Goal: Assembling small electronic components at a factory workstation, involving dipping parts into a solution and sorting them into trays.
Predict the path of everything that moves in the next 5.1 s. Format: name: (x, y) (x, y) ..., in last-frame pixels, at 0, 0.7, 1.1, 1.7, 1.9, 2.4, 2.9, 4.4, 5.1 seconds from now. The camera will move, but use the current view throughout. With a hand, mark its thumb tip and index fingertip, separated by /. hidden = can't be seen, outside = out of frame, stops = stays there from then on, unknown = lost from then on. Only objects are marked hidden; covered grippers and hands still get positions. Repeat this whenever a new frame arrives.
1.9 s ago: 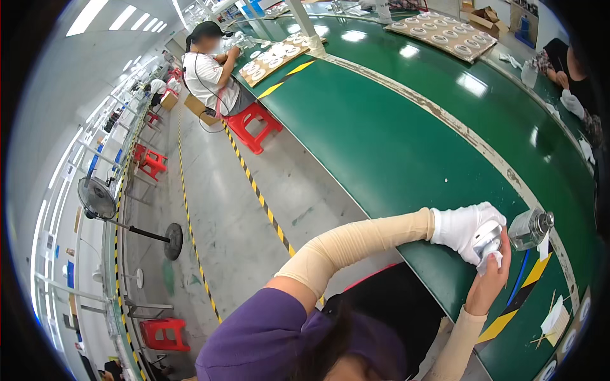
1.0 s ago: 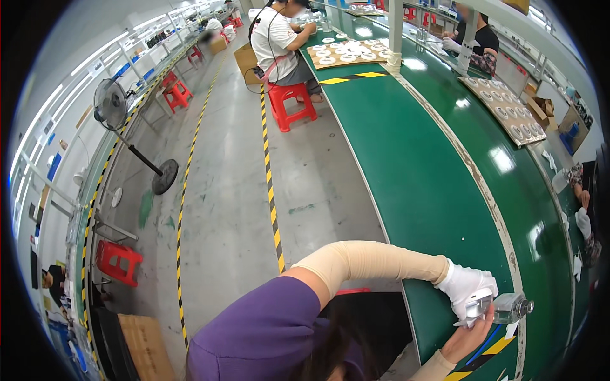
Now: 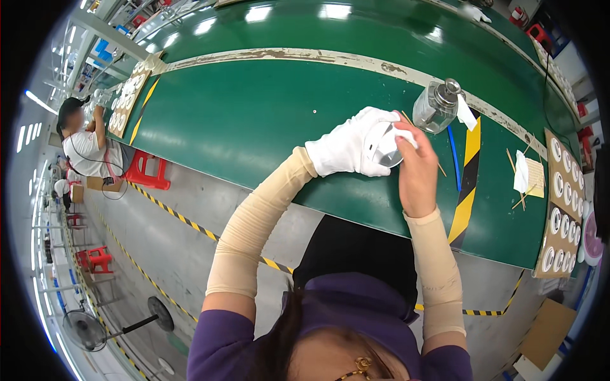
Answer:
white and black dome camera housing: (385, 146) (385, 145) (389, 143) (389, 145) (389, 144) (389, 144) (395, 145) (402, 138) (402, 139)
white cleaning wipe: (404, 137) (407, 145) (410, 144) (408, 157) (408, 162) (413, 158) (416, 161) (420, 153) (421, 153)
left hand: (387, 168)/(398, 120) (387, 170)/(397, 118) (396, 166)/(386, 112) (393, 164)/(387, 114) (394, 166)/(387, 115) (393, 164)/(387, 113) (397, 166)/(393, 114) (409, 160)/(398, 118) (407, 158)/(399, 116)
right hand: (400, 139)/(396, 124) (406, 150)/(404, 125) (411, 146)/(408, 124) (388, 152)/(405, 140) (395, 155)/(405, 141) (392, 153)/(405, 141) (393, 150)/(410, 142) (412, 140)/(416, 130) (412, 141)/(416, 133)

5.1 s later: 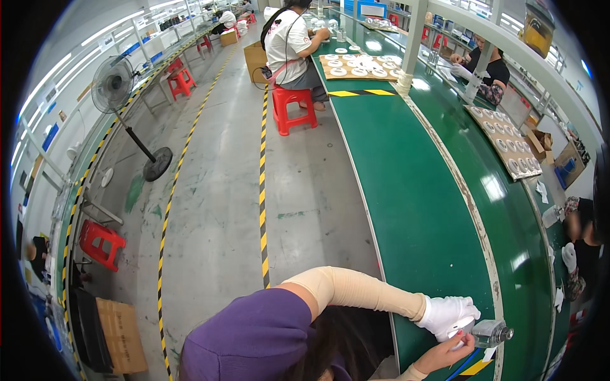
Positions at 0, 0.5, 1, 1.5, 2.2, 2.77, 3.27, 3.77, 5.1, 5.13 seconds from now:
white cleaning wipe: (457, 345) (456, 346) (456, 345) (458, 344) (453, 346) (449, 347) (453, 347) (456, 346) (449, 337) (449, 335)
left hand: (451, 340)/(474, 318) (449, 342)/(472, 318) (448, 343)/(470, 320) (449, 341)/(472, 318) (451, 346)/(457, 335) (445, 338)/(474, 314) (442, 337)/(476, 313) (441, 336)/(476, 313) stops
right hand: (463, 335)/(468, 333) (463, 335)/(471, 332) (458, 332)/(474, 331) (465, 330)/(469, 331) (455, 343)/(465, 342) (449, 334)/(460, 338) (453, 333)/(460, 338) (457, 334)/(460, 336) stops

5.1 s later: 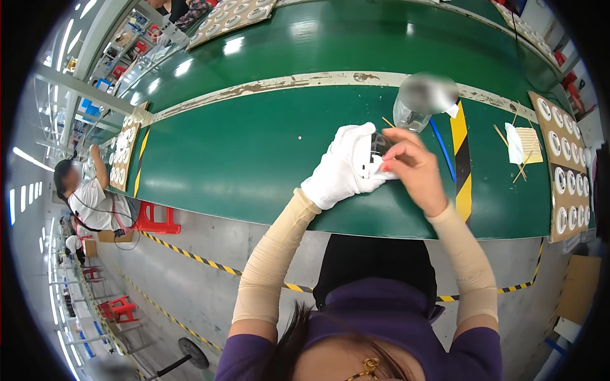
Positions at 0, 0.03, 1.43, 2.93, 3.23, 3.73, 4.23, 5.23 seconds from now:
white and black dome camera housing: (373, 155) (372, 154) (372, 155) (368, 155) (367, 155) (366, 151) (366, 152) (353, 140)
white cleaning wipe: (383, 170) (382, 169) (384, 152) (385, 159) (384, 155) (383, 152) (390, 153) (431, 168)
left hand: (381, 178)/(370, 126) (381, 178)/(371, 126) (381, 178)/(371, 127) (381, 179)/(367, 126) (379, 179)/(366, 128) (379, 178)/(367, 128) (380, 176)/(364, 124) (357, 164)/(351, 111)
right hand: (388, 155)/(385, 156) (388, 152)/(386, 153) (384, 147)/(390, 148) (391, 151)/(381, 131) (382, 157)/(380, 133) (372, 163)/(376, 130) (384, 170)/(382, 130) (444, 167)/(433, 153)

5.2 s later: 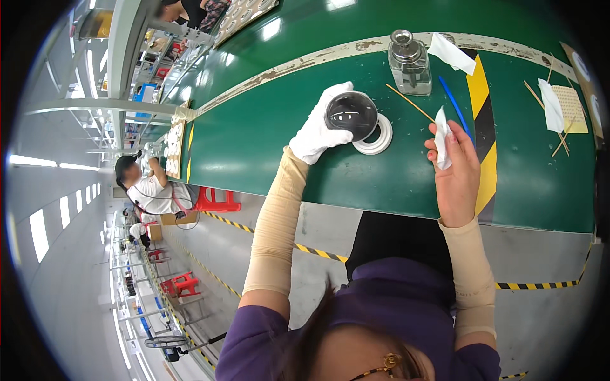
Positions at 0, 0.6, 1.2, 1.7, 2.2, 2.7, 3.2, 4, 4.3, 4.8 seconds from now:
white and black dome camera housing: (351, 115) (326, 101) (362, 121) (368, 131) (374, 128) (376, 125) (368, 119) stops
white cleaning wipe: (442, 138) (440, 138) (440, 139) (434, 140) (373, 133) (388, 101) (406, 36) (378, 129) (370, 125) (370, 127)
left hand: (353, 139)/(350, 85) (290, 88)/(340, 85) (374, 137)/(355, 91) (381, 161)/(356, 99) (393, 156)/(362, 96) (393, 151)/(360, 97) (388, 141)/(347, 95) (391, 141)/(353, 92) (389, 141)/(349, 92) (384, 148)/(351, 92)
right hand: (456, 137)/(445, 120) (452, 136)/(441, 124) (454, 140)/(446, 128) (451, 140)/(445, 131) (373, 133)/(372, 132) (393, 101)/(393, 98) (414, 46)/(403, 34) (376, 121)/(379, 121) (370, 118)/(374, 117) (408, 25)/(414, 24)

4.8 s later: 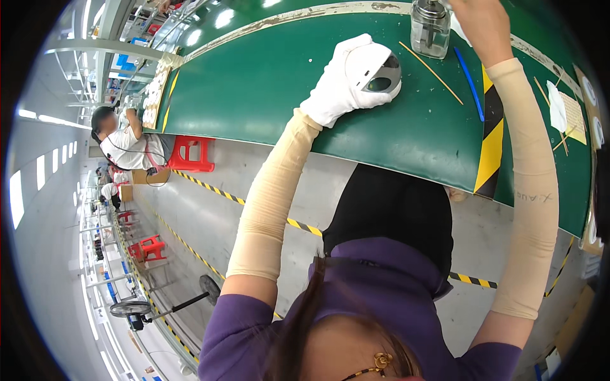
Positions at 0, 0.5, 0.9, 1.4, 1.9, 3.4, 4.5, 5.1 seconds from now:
white cleaning wipe: (382, 73) (382, 73) (383, 74) (389, 64) (454, 3) outside (378, 73) (382, 56)
right hand: outside (438, 1)/outside (385, 66)/(385, 65) (390, 58)/(387, 59) (431, 6)/(433, 5) outside (377, 74)/(383, 71) (384, 54)/(392, 56)

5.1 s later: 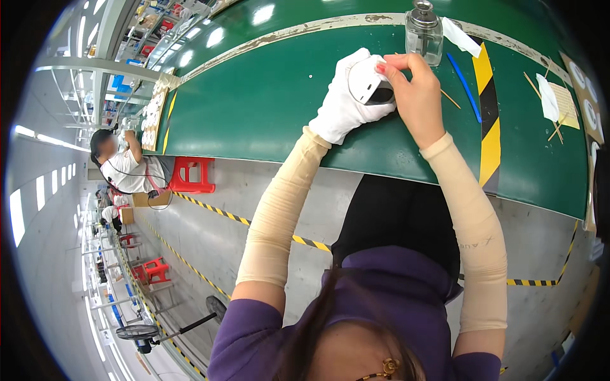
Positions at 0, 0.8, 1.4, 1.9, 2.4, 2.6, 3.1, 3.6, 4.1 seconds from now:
white cleaning wipe: (380, 70) (381, 54) (396, 51) (374, 77) (386, 78) (379, 107) (395, 59) (411, 13) (367, 117)
right hand: (383, 67)/(389, 68) (381, 55)/(387, 64) (396, 61)/(404, 66) (377, 79)/(383, 67) (382, 84)/(370, 56) (381, 88)/(368, 59) (410, 54)/(398, 39) (418, 19)/(424, 8) (378, 100)/(376, 92)

